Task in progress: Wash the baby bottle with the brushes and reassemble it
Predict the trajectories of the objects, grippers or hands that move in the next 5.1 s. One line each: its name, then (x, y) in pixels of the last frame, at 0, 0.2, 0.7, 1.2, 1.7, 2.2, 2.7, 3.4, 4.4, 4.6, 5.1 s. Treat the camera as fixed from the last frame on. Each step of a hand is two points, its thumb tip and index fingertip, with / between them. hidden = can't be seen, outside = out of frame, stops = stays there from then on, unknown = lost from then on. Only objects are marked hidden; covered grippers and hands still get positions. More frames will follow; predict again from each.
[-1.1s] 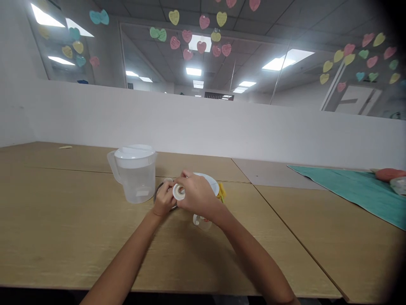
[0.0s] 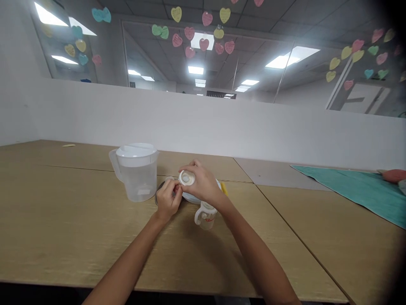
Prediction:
white bottle collar ring: (187, 178) (187, 177) (260, 147) (188, 178) (178, 184) (184, 183) (185, 184) (177, 186) (204, 191) (202, 200) (202, 201)
clear silicone nipple: (186, 178) (187, 177) (261, 147) (181, 181) (178, 182) hidden hidden hidden hidden hidden hidden
clear baby bottle with white handles: (207, 217) (207, 217) (207, 217) (207, 217) (207, 217) (207, 217) (207, 217) (207, 217) (201, 210) stops
left hand: (181, 187)/(182, 188) (181, 186)/(181, 190) (176, 203)/(180, 210) (176, 187)/(179, 193) (187, 190)/(182, 180) (181, 182)/(184, 179) (179, 186)/(179, 179) (169, 177)/(168, 176) (200, 213)/(197, 187) (201, 213)/(201, 190) (205, 214)/(200, 190)
right hand: (183, 185)/(180, 173) (183, 184)/(179, 173) (246, 148)/(250, 138) (185, 188)/(184, 171) (177, 192)/(173, 179) (184, 188)/(178, 179) (184, 187)/(178, 179) (170, 192)/(171, 180) (202, 188)/(201, 185) (201, 198)/(197, 195) (200, 188)/(201, 192)

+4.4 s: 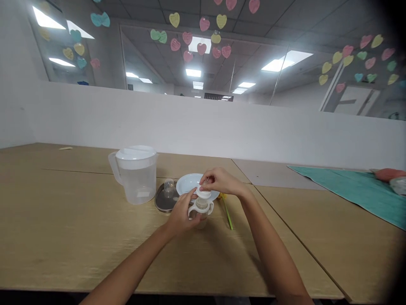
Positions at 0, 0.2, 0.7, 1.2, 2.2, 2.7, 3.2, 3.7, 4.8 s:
white bottle collar ring: (204, 192) (202, 202) stops
clear dome bottle cap: (169, 189) (169, 189) (169, 189) (169, 189) (169, 189) (171, 189) (193, 185) (202, 198) (205, 198)
left hand: (200, 214)/(197, 188) (201, 214)/(200, 192) (205, 215)/(199, 191) (205, 214)/(201, 192) (172, 184)/(169, 173) (172, 191)/(172, 183) (190, 188)/(186, 177) (198, 201)/(197, 188) (204, 212)/(202, 195)
right hand: (201, 189)/(201, 186) (201, 199)/(197, 196) (199, 189)/(200, 194) (200, 190)/(197, 191) (194, 204)/(201, 196) (196, 204)/(201, 194) (196, 206)/(204, 190) (199, 205)/(205, 187) (201, 200)/(205, 187)

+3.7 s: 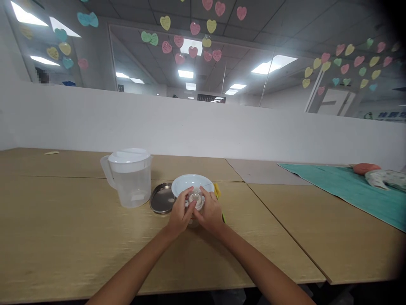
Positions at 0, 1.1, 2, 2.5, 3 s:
clear dome bottle cap: (196, 197) (199, 197) (205, 191) (204, 193) hidden
left hand: (193, 201)/(192, 189) (199, 212)/(197, 195) stops
right hand: (194, 205)/(200, 188) (196, 200)/(199, 187) (212, 195)/(203, 183) (208, 192)/(201, 189) (195, 206)/(196, 200)

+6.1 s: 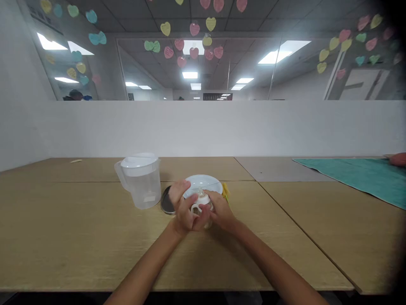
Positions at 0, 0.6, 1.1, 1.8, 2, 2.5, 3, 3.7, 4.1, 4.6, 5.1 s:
white bottle collar ring: (203, 199) (207, 190) (225, 176) (215, 189) (214, 184) (199, 199) (201, 208) (187, 189) (197, 195) stops
clear silicone nipple: (202, 193) (207, 186) (231, 173) (218, 189) (219, 183) (203, 199) hidden hidden hidden hidden hidden
translucent lidded pitcher: (143, 180) (143, 180) (143, 180) (143, 180) (143, 180) (143, 180) (143, 180) (143, 180) (143, 180) (142, 176) (153, 174)
left hand: (204, 206)/(194, 186) (209, 210)/(198, 185) (209, 209)/(204, 191) (208, 209)/(205, 193) (204, 203)/(201, 189) (203, 201)/(199, 188) (208, 213)/(203, 198) (192, 190)/(185, 182) (196, 195)/(193, 193) (159, 185)/(125, 182) (160, 188)/(134, 177)
right hand: (203, 206)/(202, 191) (208, 197)/(207, 182) (225, 181)/(230, 172) (210, 192)/(213, 187) (214, 188)/(218, 181) (197, 205)/(201, 194) (205, 200)/(195, 193) unknown

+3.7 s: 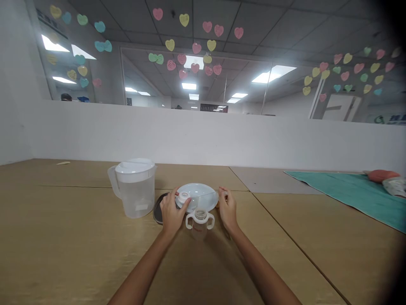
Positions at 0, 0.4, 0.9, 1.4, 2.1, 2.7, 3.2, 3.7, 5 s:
white bottle collar ring: (183, 197) (193, 204) stops
translucent lidded pitcher: (137, 188) (137, 188) (137, 182) (149, 180) (159, 181) (166, 184) (132, 185) (135, 187) (137, 187)
yellow sponge brush with green handle: (225, 202) (225, 202) (225, 202) (225, 202) (225, 202) (225, 202) (225, 202) (221, 210) hidden
left hand: (188, 199)/(181, 190) (191, 203)/(188, 201) (154, 192)/(118, 188) (155, 196)/(128, 183) (165, 201)/(136, 182) (167, 203)/(141, 182) (148, 193)/(113, 192) (151, 193)/(112, 191) (196, 198)/(197, 200)

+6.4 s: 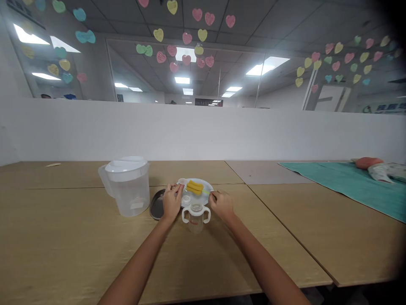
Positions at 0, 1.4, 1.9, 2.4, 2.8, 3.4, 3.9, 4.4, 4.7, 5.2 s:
clear dome bottle cap: hidden hidden (189, 186) (177, 195) (179, 191) (179, 191) (168, 192) stops
thin bottle straw with white ends: (181, 182) hidden (157, 204) stops
yellow sponge brush with green handle: (205, 191) (209, 188) (210, 187) (203, 186) (199, 190) (196, 191) (201, 186) (202, 188) (202, 185) (213, 180)
left hand: (182, 187)/(184, 187) (165, 196)/(161, 197) (188, 188)/(185, 183) (182, 195)/(184, 185) (182, 196)/(180, 177) (181, 186)/(180, 178) (171, 190)/(169, 182) (171, 200)/(173, 189) (170, 194)/(175, 182) (198, 196)/(199, 190)
right hand: (211, 194)/(211, 197) (217, 192)/(214, 188) (218, 191)/(215, 189) (214, 191)/(210, 188) (212, 193)/(207, 189) (210, 195)/(203, 190) (214, 192)/(208, 187) (214, 192)/(209, 187) (215, 191)/(210, 186) (223, 185)/(219, 182)

